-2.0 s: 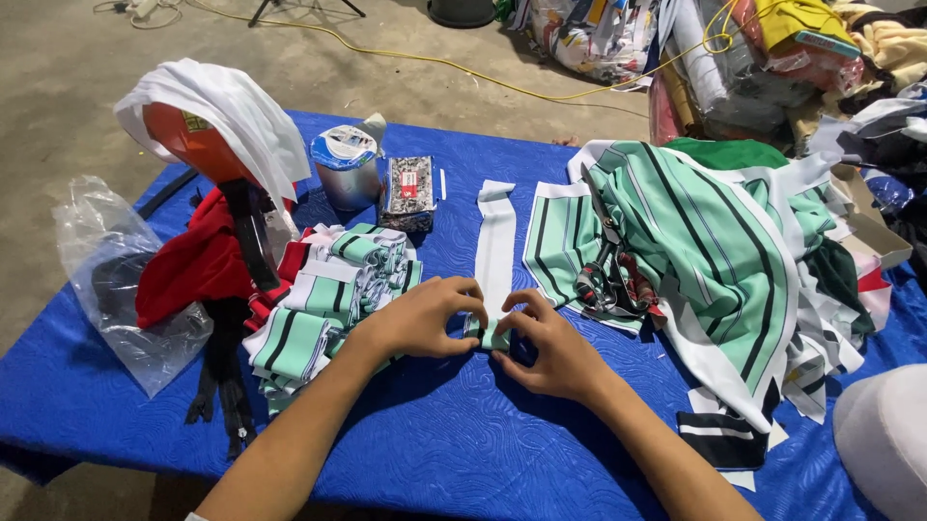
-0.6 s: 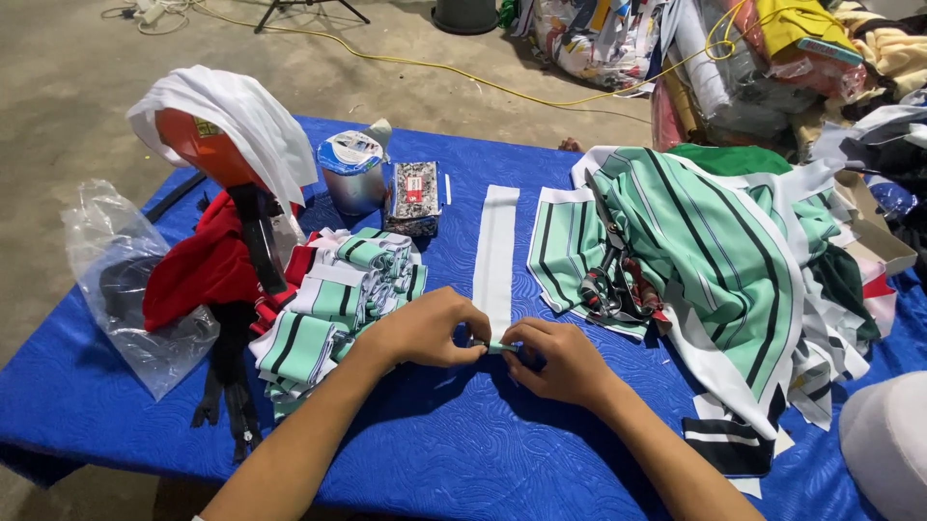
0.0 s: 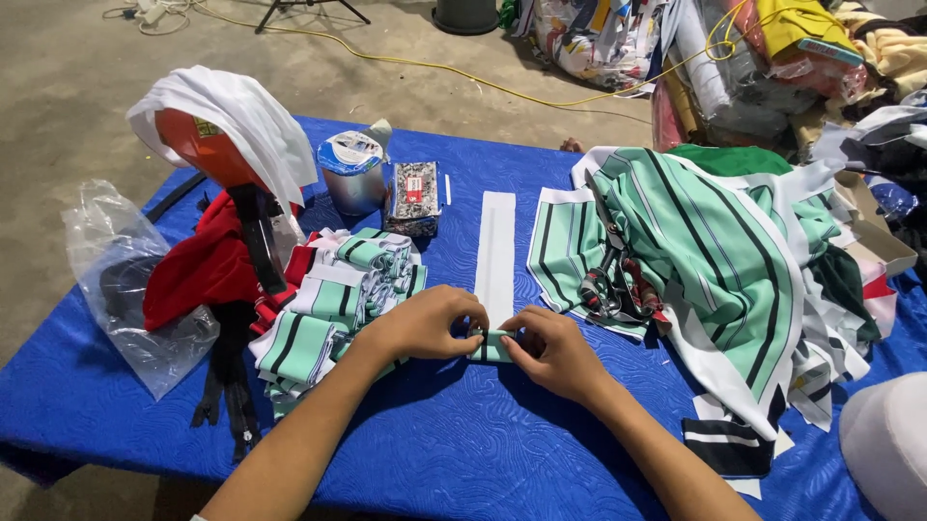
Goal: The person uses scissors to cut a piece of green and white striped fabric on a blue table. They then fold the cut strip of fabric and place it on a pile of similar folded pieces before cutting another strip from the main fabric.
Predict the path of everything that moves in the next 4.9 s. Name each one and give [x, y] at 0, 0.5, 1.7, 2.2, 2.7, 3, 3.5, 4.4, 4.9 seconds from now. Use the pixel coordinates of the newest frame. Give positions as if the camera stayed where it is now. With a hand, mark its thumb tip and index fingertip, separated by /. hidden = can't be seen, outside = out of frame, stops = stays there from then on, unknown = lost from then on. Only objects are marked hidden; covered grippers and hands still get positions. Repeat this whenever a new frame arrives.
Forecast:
narrow green and white fabric strip: [494, 284] [494, 283] [496, 294] [496, 292] [495, 292] [495, 298] [497, 300] [497, 295] [498, 311]
left hand: [483, 341]/[477, 337] [477, 368]/[475, 343] [481, 363]/[485, 356] [480, 359]/[487, 336] [483, 354]/[477, 343] [484, 370]/[478, 358] [483, 342]/[491, 330] [481, 356]/[474, 344] [482, 374]/[480, 363]
right hand: [504, 340]/[501, 332] [510, 372]/[510, 345] [503, 361]/[507, 353] [503, 361]/[506, 338] [503, 361]/[503, 346] [500, 369]/[508, 363] [505, 346]/[505, 327] [503, 352]/[508, 345] [501, 375]/[515, 368]

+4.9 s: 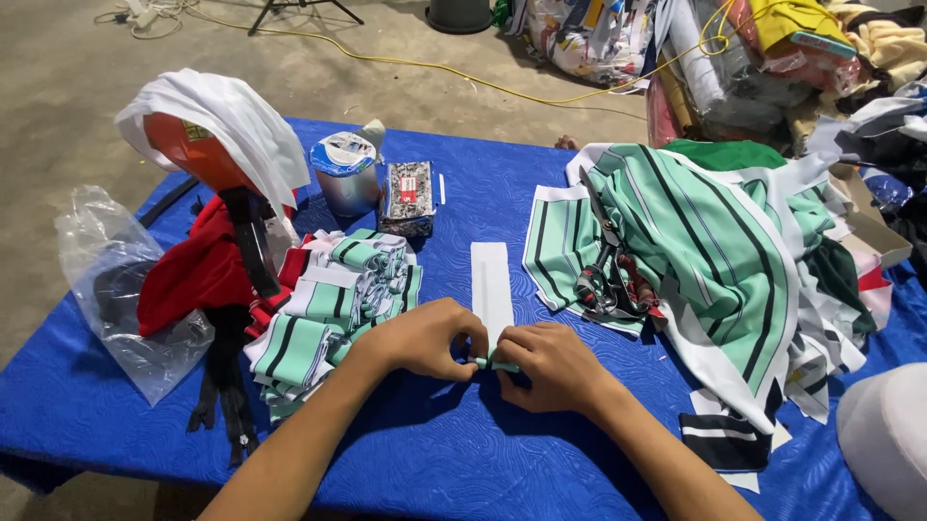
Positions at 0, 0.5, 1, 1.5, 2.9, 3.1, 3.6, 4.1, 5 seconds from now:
narrow green and white fabric strip: [492, 310] [491, 301] [491, 297] [493, 307] [493, 314] [493, 314] [494, 314] [495, 314] [495, 335]
left hand: [478, 373]/[475, 362] [477, 322]/[485, 302] [481, 338]/[484, 326] [478, 357]/[477, 343] [481, 349]/[480, 332] [479, 353]/[482, 330] [479, 346]/[484, 331] stops
right hand: [497, 374]/[510, 367] [502, 329]/[503, 302] [500, 343]/[499, 329] [496, 351]/[507, 344] [499, 356]/[503, 332] [496, 351]/[501, 336] [495, 350]/[503, 336] [497, 347]/[507, 338] [497, 342]/[503, 333]

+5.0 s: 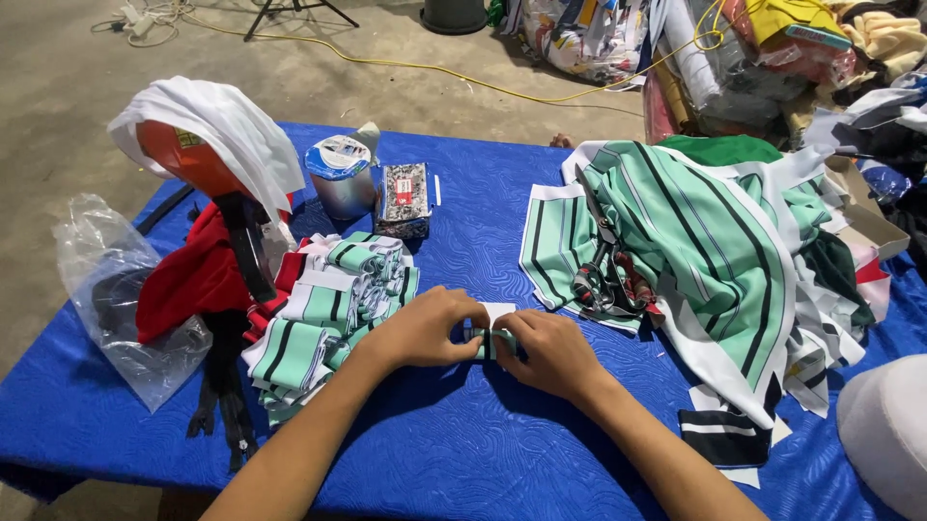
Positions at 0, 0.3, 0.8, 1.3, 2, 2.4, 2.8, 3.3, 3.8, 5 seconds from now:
narrow green and white fabric strip: [492, 334] [492, 333] [494, 333] [494, 339] [494, 334] [497, 336] [497, 339] [498, 332] [505, 318] [393, 326]
left hand: [481, 344]/[483, 331] [483, 337]/[479, 326] [483, 363]/[478, 340] [486, 361]/[478, 350] [487, 341]/[492, 323] [489, 342]/[486, 328] [487, 347]/[492, 329] [482, 345]/[495, 320] [485, 317]/[496, 310] [379, 216]/[399, 239]
right hand: [495, 341]/[501, 332] [496, 337]/[499, 326] [495, 355]/[501, 336] [492, 361]/[505, 349] [500, 333]/[508, 321] [498, 339]/[509, 322] [498, 345]/[508, 333] [504, 341]/[504, 322] [514, 317]/[511, 320] [393, 337]/[396, 319]

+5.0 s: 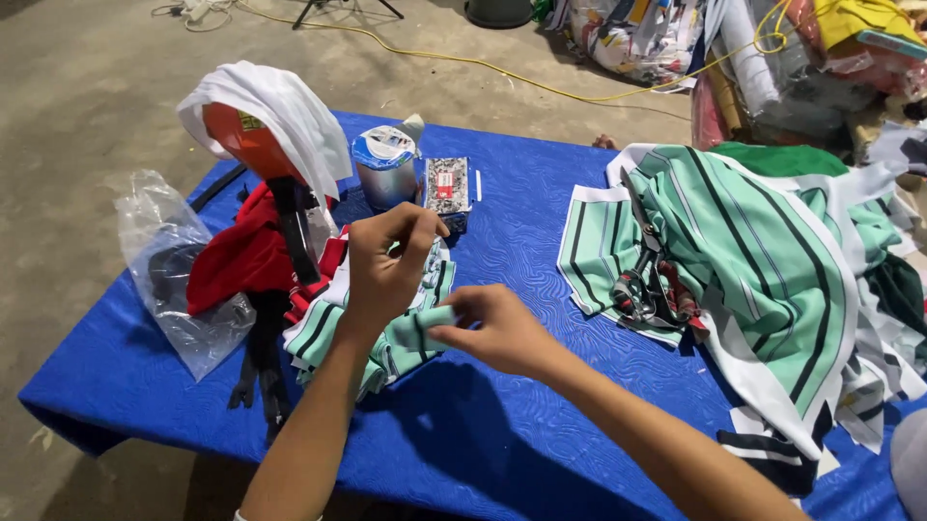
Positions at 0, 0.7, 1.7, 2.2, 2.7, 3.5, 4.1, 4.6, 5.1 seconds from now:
narrow green and white fabric strip: [432, 321] [332, 303] [325, 349] stops
large scissors with cloth-wrapped handles: [649, 252] [649, 252] [649, 252] [655, 257] [647, 254] [667, 246] [694, 250] [706, 274] [667, 250]
large green and white striped fabric: [729, 268] [729, 268] [729, 268] [729, 268] [729, 268] [716, 264] [697, 238] [704, 239] [681, 260]
left hand: [432, 213]/[449, 236] [302, 346]/[283, 294] [466, 369]/[466, 356] [614, 319]/[604, 270] [616, 296]/[591, 263] [581, 283]/[577, 265] [565, 235]/[565, 217] [582, 299]/[561, 238] [611, 435]/[603, 339]
right hand: [432, 332]/[435, 314] [355, 311]/[345, 295] [540, 306]/[550, 290] [621, 290]/[646, 284] [624, 288]/[657, 304] [746, 252]/[657, 275] [700, 265]/[660, 278] [722, 277]/[692, 301] [729, 266]/[649, 291]

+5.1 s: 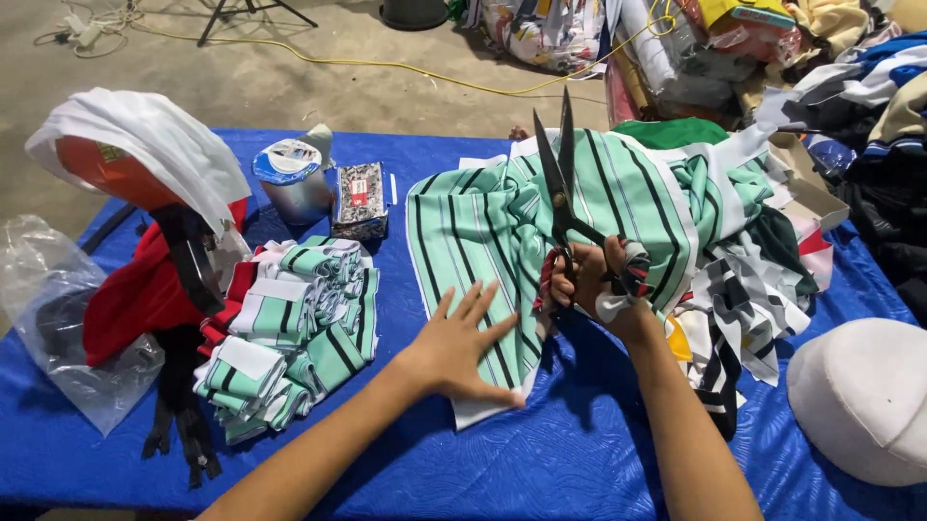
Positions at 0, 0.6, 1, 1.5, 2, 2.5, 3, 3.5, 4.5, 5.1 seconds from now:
large scissors with cloth-wrapped handles: [565, 224] [575, 249] [558, 253] [474, 217] [489, 214] [450, 217] [570, 221] [592, 229] [566, 216] [580, 237]
left hand: [529, 407]/[520, 317] [513, 244]/[475, 195] [522, 300]/[502, 241] [513, 307]/[500, 252] [513, 304]/[501, 253] [512, 309]/[493, 258] [494, 239]/[471, 198] [515, 285]/[491, 238] [548, 398]/[544, 366] [514, 371]/[498, 301]
right hand: [617, 232]/[555, 265] [604, 237]/[572, 282] [592, 235]/[564, 285] [478, 173]/[479, 231] [497, 185]/[494, 236] [462, 190]/[459, 240] [623, 217]/[570, 261] [637, 226]/[587, 262] [621, 228]/[563, 266] [618, 239]/[580, 279]

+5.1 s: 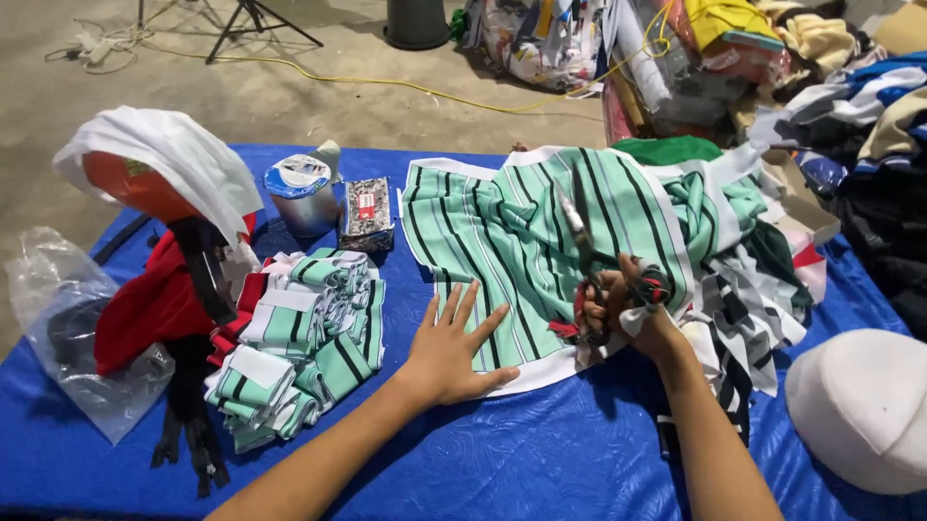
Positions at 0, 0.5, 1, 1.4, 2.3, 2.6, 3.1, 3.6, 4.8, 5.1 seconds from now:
large scissors with cloth-wrapped handles: [585, 249] [537, 245] [550, 249] [535, 260] [596, 239] [561, 238] [584, 224] [534, 257] [530, 325] [520, 355]
large green and white striped fabric: [579, 249] [569, 245] [579, 246] [584, 248] [592, 232] stops
left hand: [521, 378]/[505, 309] [491, 384]/[474, 300] [505, 390]/[502, 312] [503, 329]/[495, 280] [494, 274]/[484, 215] [519, 284]/[500, 235] [500, 324]/[495, 269] [463, 303]/[465, 297] [457, 247]/[459, 232] [470, 220]/[466, 211]
right hand: [622, 251]/[584, 290] [558, 236]/[542, 276] [577, 240]/[551, 286] [558, 251]/[540, 297] [621, 244]/[590, 266] [600, 237]/[555, 272] [610, 228]/[572, 260] [532, 276]/[521, 289] [597, 311]/[548, 382] [579, 353]/[537, 421]

